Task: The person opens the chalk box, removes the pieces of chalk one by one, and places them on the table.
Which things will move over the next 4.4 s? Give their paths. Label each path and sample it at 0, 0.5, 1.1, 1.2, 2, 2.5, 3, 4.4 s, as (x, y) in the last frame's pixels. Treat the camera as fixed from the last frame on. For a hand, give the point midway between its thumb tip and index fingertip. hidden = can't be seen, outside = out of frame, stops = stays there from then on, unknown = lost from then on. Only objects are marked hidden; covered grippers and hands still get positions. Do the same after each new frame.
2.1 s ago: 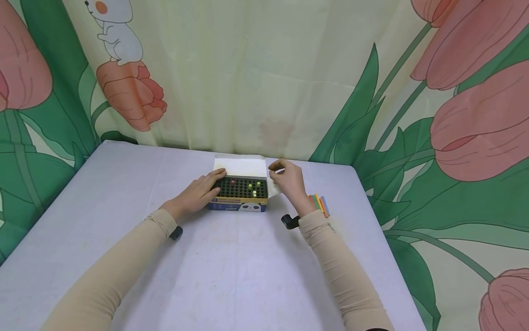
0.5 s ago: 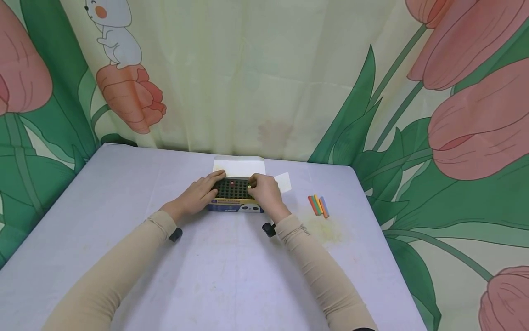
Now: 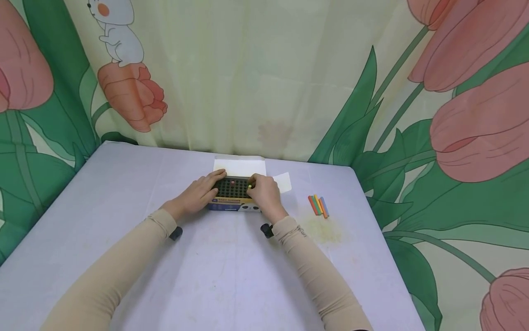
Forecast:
lime green chalk stick: (250, 187) (250, 186) (250, 186) (250, 186) (250, 185) (250, 184) (251, 182) (262, 175)
right hand: (250, 187) (250, 187) (251, 185) (251, 184) (251, 180) (251, 176) (253, 172) (260, 163)

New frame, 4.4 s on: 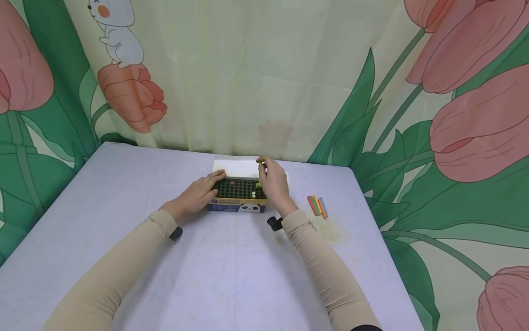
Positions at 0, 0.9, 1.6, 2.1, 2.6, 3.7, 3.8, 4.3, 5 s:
lime green chalk stick: (261, 176) hidden (275, 175) (282, 175) (286, 178) (292, 181) (292, 181) (296, 184) (301, 185)
right hand: (260, 163) (267, 162) (277, 160) (282, 160) (287, 161) (295, 165) (296, 166) (299, 168) (301, 172)

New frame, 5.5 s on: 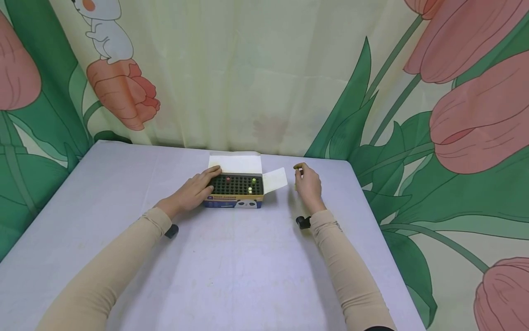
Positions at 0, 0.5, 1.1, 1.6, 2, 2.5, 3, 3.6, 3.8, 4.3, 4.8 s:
right hand: (299, 168) (300, 171) (301, 175) (305, 179) (307, 182) (307, 188) (303, 169) (275, 163) (263, 169) (249, 186) (250, 190)

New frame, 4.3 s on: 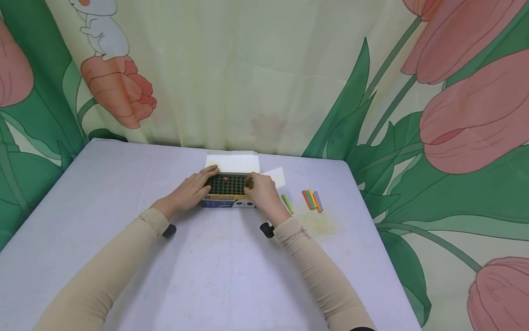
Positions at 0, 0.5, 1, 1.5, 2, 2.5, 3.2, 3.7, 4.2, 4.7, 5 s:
cream white chalk stick: (248, 188) (248, 188) (248, 187) (248, 186) (249, 185) (249, 185) (249, 183) (248, 180) (261, 167) (276, 169) (282, 170)
right hand: (248, 186) (249, 190) (248, 187) (249, 182) (250, 178) (251, 177) (252, 172) (252, 167) (257, 163) (270, 163) (277, 164)

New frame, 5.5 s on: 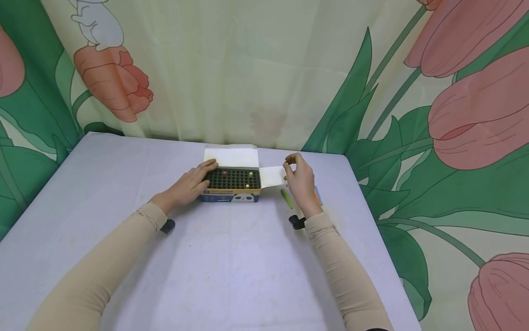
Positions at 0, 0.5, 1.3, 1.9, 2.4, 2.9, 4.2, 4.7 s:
cream white chalk stick: (292, 168) (297, 175) (302, 182) hidden hidden hidden (305, 197) (305, 197)
right hand: (288, 161) (295, 167) (299, 178) (300, 185) (300, 177) (292, 161) (250, 187) (248, 187)

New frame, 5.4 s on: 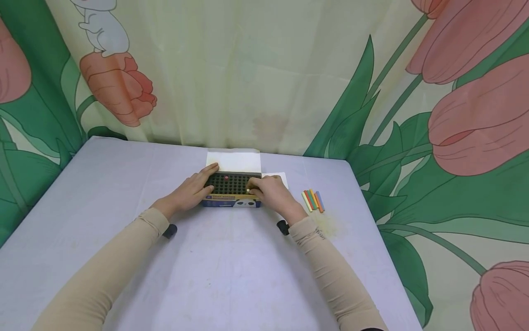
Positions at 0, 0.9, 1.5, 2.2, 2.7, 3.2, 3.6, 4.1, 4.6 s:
pale green chalk stick: (248, 190) (248, 188) (249, 185) (258, 180) (273, 168) (278, 170) (282, 177) (296, 185) (304, 190)
right hand: (249, 191) (248, 186) (252, 177) (267, 169) (284, 157) (287, 160) (289, 165) (301, 173) (300, 187)

